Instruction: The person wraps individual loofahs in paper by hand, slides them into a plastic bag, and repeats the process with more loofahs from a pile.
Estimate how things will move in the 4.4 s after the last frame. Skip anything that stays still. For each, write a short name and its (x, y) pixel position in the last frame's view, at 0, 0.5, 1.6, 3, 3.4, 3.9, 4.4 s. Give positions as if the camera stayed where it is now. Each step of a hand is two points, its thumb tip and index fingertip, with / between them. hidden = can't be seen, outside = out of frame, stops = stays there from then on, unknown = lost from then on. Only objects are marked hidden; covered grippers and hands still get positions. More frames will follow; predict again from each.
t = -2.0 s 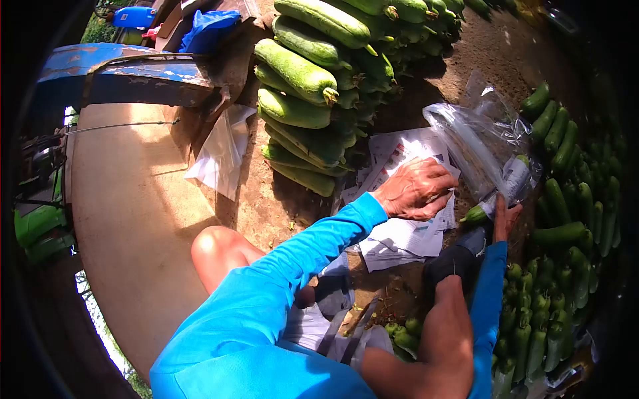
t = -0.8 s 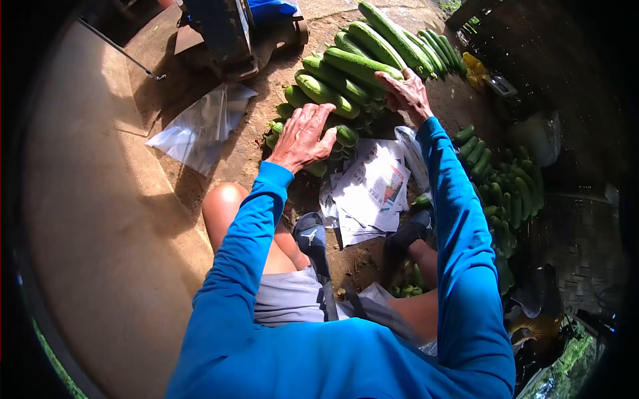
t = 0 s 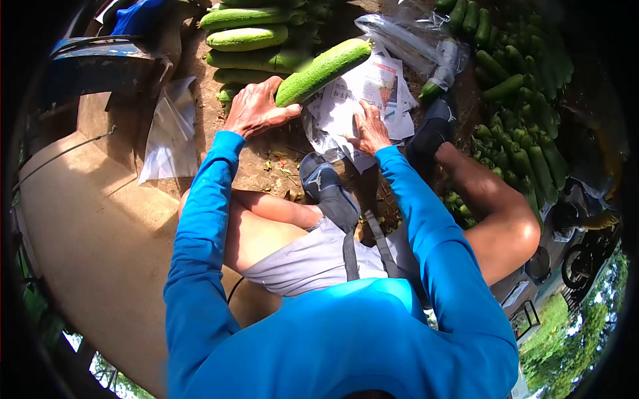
green loofah: (318, 75) (342, 91) (345, 115) (340, 105) (352, 100) (368, 126) (375, 134)
newspaper sheet with red print: (361, 95) (359, 110) (365, 116) (368, 118) (363, 126) (366, 121) (370, 120)
left hand: (297, 106)/(280, 90) (323, 114)/(308, 98) (331, 134)/(314, 121) (333, 126)/(312, 116) (342, 124)/(327, 111) (351, 141)/(349, 121) (351, 143)/(352, 123)
right hand: (344, 133)/(356, 109) (364, 159)/(361, 142) (354, 160)/(359, 142) (347, 150)/(367, 150) (348, 164)/(352, 161) (381, 166)/(378, 161) (384, 167)/(380, 152)

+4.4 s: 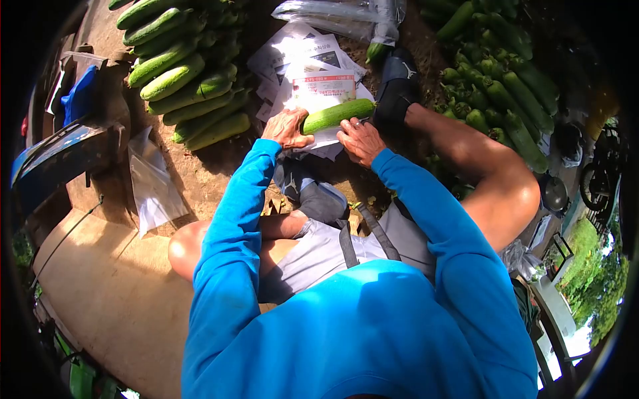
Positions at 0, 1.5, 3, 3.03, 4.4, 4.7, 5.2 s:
green loofah: (333, 117) (322, 118) (361, 86) (374, 87) (363, 30) (366, 21) (365, 24)
green loofah: (148, 10) (148, 10) (148, 10) (148, 10) (148, 10) (148, 10) outside
newspaper sheet with red print: (324, 105) (329, 99) (367, 86) (374, 86) (365, 18) (366, 8) (365, 19)
newspaper sheet with maroon photo: hidden hidden hidden hidden (335, 110) (335, 110) (313, 107)
clear plastic bag: (341, 17) (341, 17) (341, 17) (341, 17) (340, 9) (339, 4) (341, 10)
left hand: (309, 136)/(305, 116) (328, 132)/(326, 104) (338, 100)/(340, 58) (339, 100)/(342, 57) (363, 35)/(359, 36) (357, 24)/(347, 27) unknown
right hand: (352, 148)/(342, 135) (341, 107)/(345, 94) (354, 61)/(347, 88) (355, 59)/(348, 87) (360, 12)/(364, 8) (356, 19)/(362, 14) (317, 52)/(312, 38)

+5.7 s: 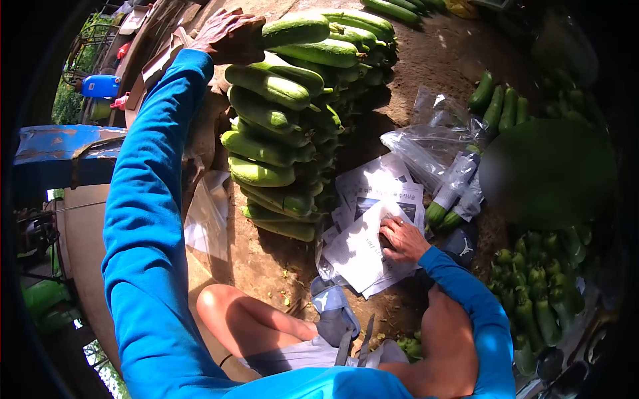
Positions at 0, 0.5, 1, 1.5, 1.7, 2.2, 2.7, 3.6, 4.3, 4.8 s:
green loofah: (285, 32) (283, 228) (302, 249) (328, 253) (347, 260) (373, 267) (372, 274) (370, 257) (376, 245) (376, 256)
newspaper sheet with maroon photo: (367, 244) (375, 244) (381, 239) (380, 237) (384, 239) (383, 240) (385, 248) (384, 248) (377, 242) (378, 255)
left hand: (241, 51)/(233, 22) (276, 247)/(285, 222) (292, 249)/(310, 244) (336, 257)/(328, 252) (348, 274)/(336, 256) (364, 279)/(365, 258) (359, 281)/(367, 261) (367, 273)/(375, 247) (366, 262)/(372, 241) (358, 272)/(370, 246)
right hand: (387, 248)/(383, 229) (407, 247)/(399, 223) (338, 272)/(360, 249) (361, 283)/(365, 271) (371, 289)/(370, 275) (365, 294)/(367, 286) (368, 290)/(371, 282) (389, 250)/(396, 244) (377, 252)/(389, 223) (376, 251)/(375, 249)

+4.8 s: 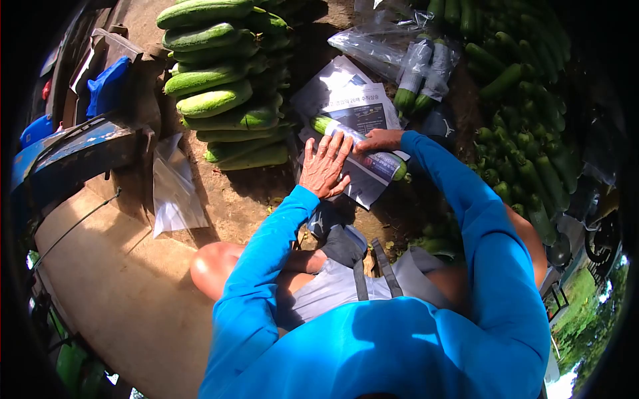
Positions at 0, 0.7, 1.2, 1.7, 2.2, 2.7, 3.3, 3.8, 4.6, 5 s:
green loofah: (359, 149) (367, 111) (391, 81) (403, 55) (392, 70) stops
green loofah: outside outside outside outside outside outside outside (386, 173) (312, 151) (325, 155)
newspaper sheet with maroon photo: (361, 150) (371, 104) (394, 70) (406, 42) (394, 63) stops
left hand: (346, 173)/(351, 138) (365, 130)/(355, 100) (398, 79)/(386, 72) (396, 68)/(390, 64) (352, 132)/(350, 130) (329, 162)/(328, 165) (295, 139)/(287, 124) (343, 193)/(349, 136) (315, 168)/(301, 162) (330, 173)/(313, 165)
right hand: (358, 146)/(356, 146) (402, 74)/(407, 61) (407, 58)/(412, 48) (400, 63)/(405, 52) (380, 37)/(393, 24) outside outside (410, 180)/(409, 173) (360, 191)/(359, 164) (366, 183)/(363, 156)

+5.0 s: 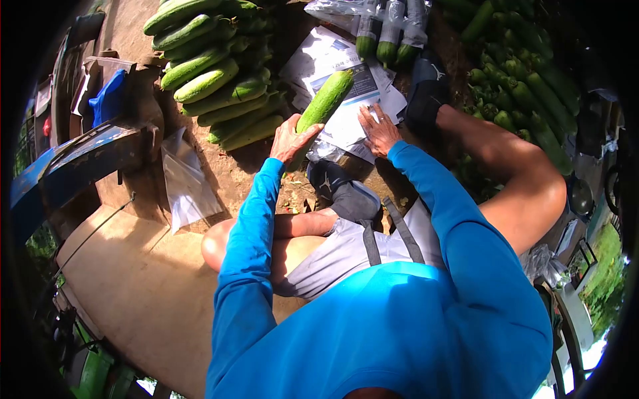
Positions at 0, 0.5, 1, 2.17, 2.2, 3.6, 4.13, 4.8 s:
green loofah: (318, 114) (313, 114) (317, 115) (336, 109) (338, 112) (349, 137) (347, 117) (353, 94)
newspaper sheet with dark blue picture: (351, 100) (350, 106) (354, 111) (355, 112) (356, 112) (358, 115) (357, 108) (360, 93)
left hand: (322, 124)/(307, 124) (317, 122)/(303, 124) (321, 122)/(305, 125) (337, 116)/(319, 113) (339, 119)/(322, 115) (347, 147)/(352, 123) (357, 145)/(359, 111) (367, 105)/(367, 78)
right hand: (367, 139)/(358, 112) (367, 150)/(359, 134) (355, 150)/(360, 139) (359, 157)/(356, 148) (362, 158)/(358, 148) (361, 153)/(362, 144) (366, 111)/(370, 105) (363, 124)/(368, 87)

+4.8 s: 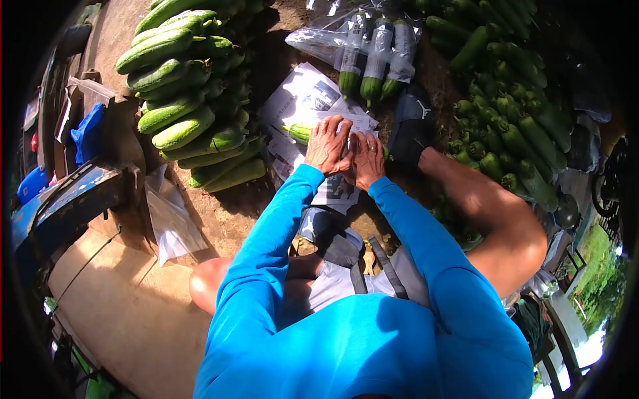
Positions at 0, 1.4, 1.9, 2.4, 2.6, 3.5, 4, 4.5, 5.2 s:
green loofah: (334, 142) (301, 114) (330, 65) (334, 39) (340, 37) (332, 48) stops
newspaper sheet with dark blue picture: (341, 140) (303, 99) (332, 56) (335, 24) (340, 23) (334, 40) stops
clear plastic bag: (351, 40) (350, 31) (351, 28) (349, 26) (348, 22) (319, 31) stops
left hand: (349, 152)/(349, 122) (305, 119)/(295, 109) (338, 54)/(326, 54) (342, 52)/(325, 46) (346, 52)/(331, 42) (319, 156)/(309, 133) stops
right hand: (345, 167)/(350, 130) (343, 56)/(350, 42) (341, 35)/(347, 25) (341, 43)/(344, 31) (339, 45)/(340, 33) (233, 1)/outside outside outside outside

